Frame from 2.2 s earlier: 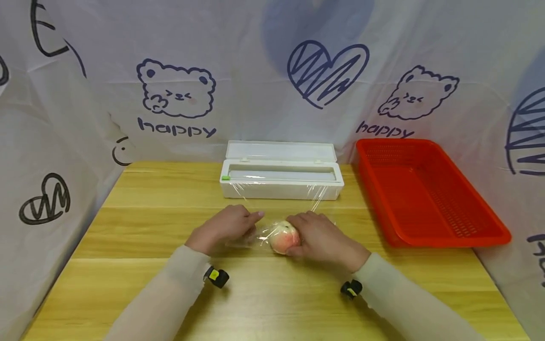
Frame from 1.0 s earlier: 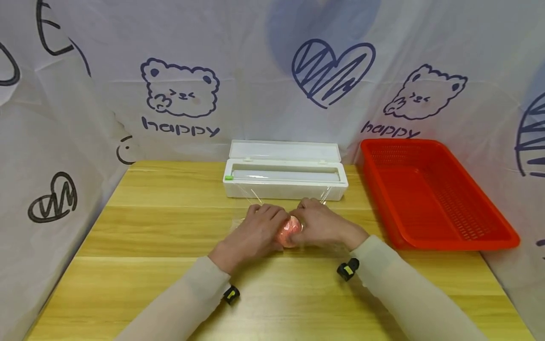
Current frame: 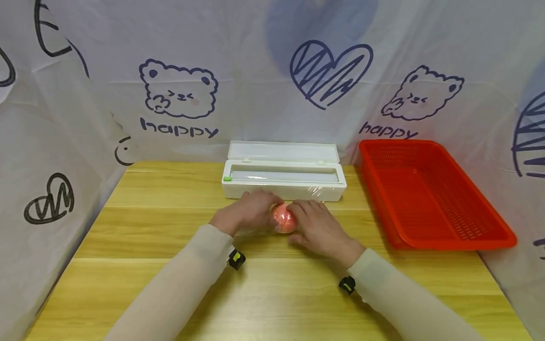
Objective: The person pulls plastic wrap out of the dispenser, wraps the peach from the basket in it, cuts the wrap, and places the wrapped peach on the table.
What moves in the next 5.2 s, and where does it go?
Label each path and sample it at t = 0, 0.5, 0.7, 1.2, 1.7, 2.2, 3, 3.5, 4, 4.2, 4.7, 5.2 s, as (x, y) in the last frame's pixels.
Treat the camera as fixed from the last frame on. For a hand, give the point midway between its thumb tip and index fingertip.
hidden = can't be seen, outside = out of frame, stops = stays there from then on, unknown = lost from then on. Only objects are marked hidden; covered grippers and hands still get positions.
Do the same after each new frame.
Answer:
pink and yellow peach: (284, 218) (282, 213) (284, 211) (286, 205) (284, 205) (285, 208) (284, 212) (284, 214) (285, 215) stops
clear plastic wrap sheet: (285, 206) (284, 203) (285, 202) (286, 200) (284, 199) (285, 200) (284, 202) (283, 204) (281, 205) (280, 206) (267, 214) (263, 214)
left hand: (278, 212) (276, 210) (277, 211) (280, 206) (279, 203) (277, 204) (277, 209) (275, 208) (273, 206) (270, 203) (235, 178) (236, 177)
right hand: (285, 221) (283, 214) (283, 211) (282, 204) (283, 203) (284, 206) (283, 210) (281, 209) (281, 209) (281, 209) (280, 206) (271, 206)

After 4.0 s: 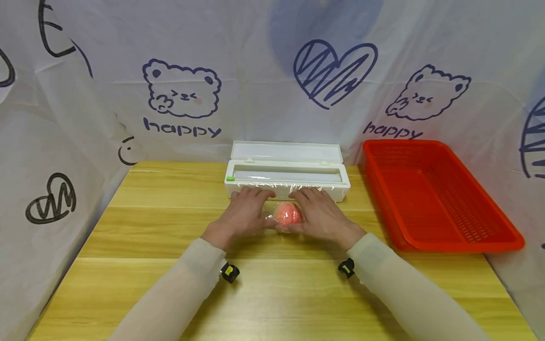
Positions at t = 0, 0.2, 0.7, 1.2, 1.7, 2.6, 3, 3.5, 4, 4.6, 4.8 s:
clear plastic wrap sheet: (284, 206) (283, 206) (270, 214) (266, 214) (266, 213) (255, 221) stops
left hand: (276, 207) (273, 204) (238, 178) stops
right hand: (284, 209) (284, 209) (283, 207) (274, 206) (274, 205) (231, 177) (229, 179) (234, 179) stops

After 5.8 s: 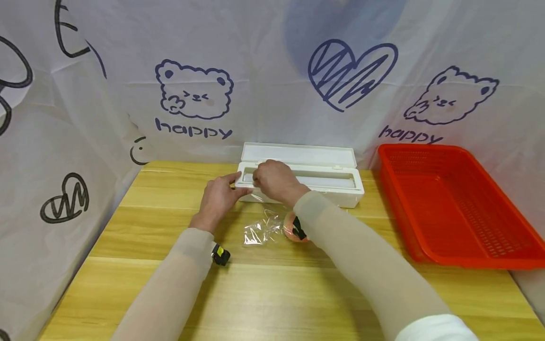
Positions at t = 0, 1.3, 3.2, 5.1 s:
clear plastic wrap sheet: (269, 224) (269, 224) (269, 224) (287, 233)
right hand: (255, 184) (292, 185) (353, 186) (292, 230)

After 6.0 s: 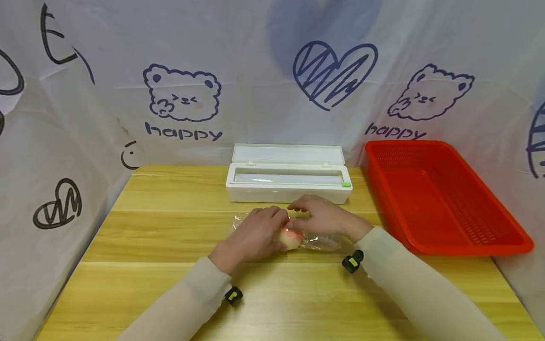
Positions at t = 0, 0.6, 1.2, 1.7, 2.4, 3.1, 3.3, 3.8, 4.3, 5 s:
pink and yellow peach: (290, 235) (288, 226) (286, 225) (289, 223) (282, 235) (272, 233) (272, 234) (274, 239) stops
clear plastic wrap sheet: (293, 237) (288, 228) (287, 227) (291, 229) (271, 240) (272, 235) (276, 233) stops
left hand: (284, 232) (286, 220) (284, 210) (286, 222) (279, 218) (275, 229) (274, 231) (277, 237) stops
right hand: (287, 214) (294, 219) (288, 221) (288, 221) (282, 228) (307, 194) (311, 195) (304, 192) (309, 187) (299, 192)

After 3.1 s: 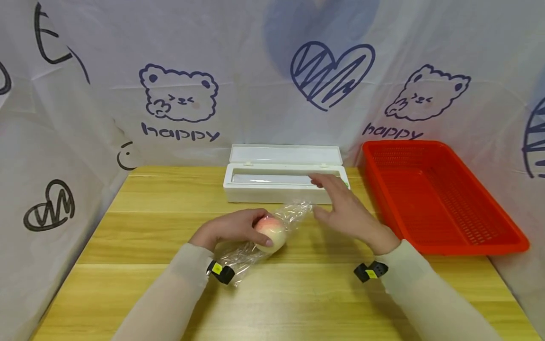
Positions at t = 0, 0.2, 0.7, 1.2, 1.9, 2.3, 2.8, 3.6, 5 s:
pink and yellow peach: (270, 234) (269, 235) (272, 240) (270, 239) (270, 240) (278, 242) (288, 236) (293, 229) (289, 212)
clear plastic wrap sheet: (270, 236) (274, 233) (276, 236) (275, 234) (276, 236) (282, 238) (294, 227) (295, 229) (289, 214)
left hand: (273, 230) (272, 231) (275, 238) (272, 236) (272, 236) (278, 239) (286, 233) (289, 229) (289, 210)
right hand: (305, 194) (309, 195) (302, 193) (306, 187) (297, 192) (296, 191) (298, 191) (281, 209) (292, 189)

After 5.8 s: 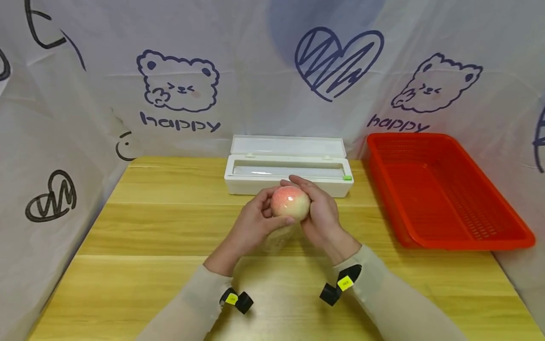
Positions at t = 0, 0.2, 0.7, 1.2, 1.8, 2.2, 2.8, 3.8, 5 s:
pink and yellow peach: (290, 204) (291, 204) (281, 197) (272, 200) (258, 204) (263, 215) (265, 216) (284, 235) (298, 238)
clear plastic wrap sheet: (290, 207) (290, 208) (280, 212) (285, 217) (287, 203) (288, 205) (290, 199) (300, 218) (298, 233)
left hand: (289, 202) (289, 203) (281, 195) (274, 196) (260, 199) (264, 208) (266, 211) (282, 231) (287, 232)
right hand: (293, 178) (292, 180) (295, 177) (296, 175) (315, 192) (320, 178) (319, 186) (310, 182) (283, 211)

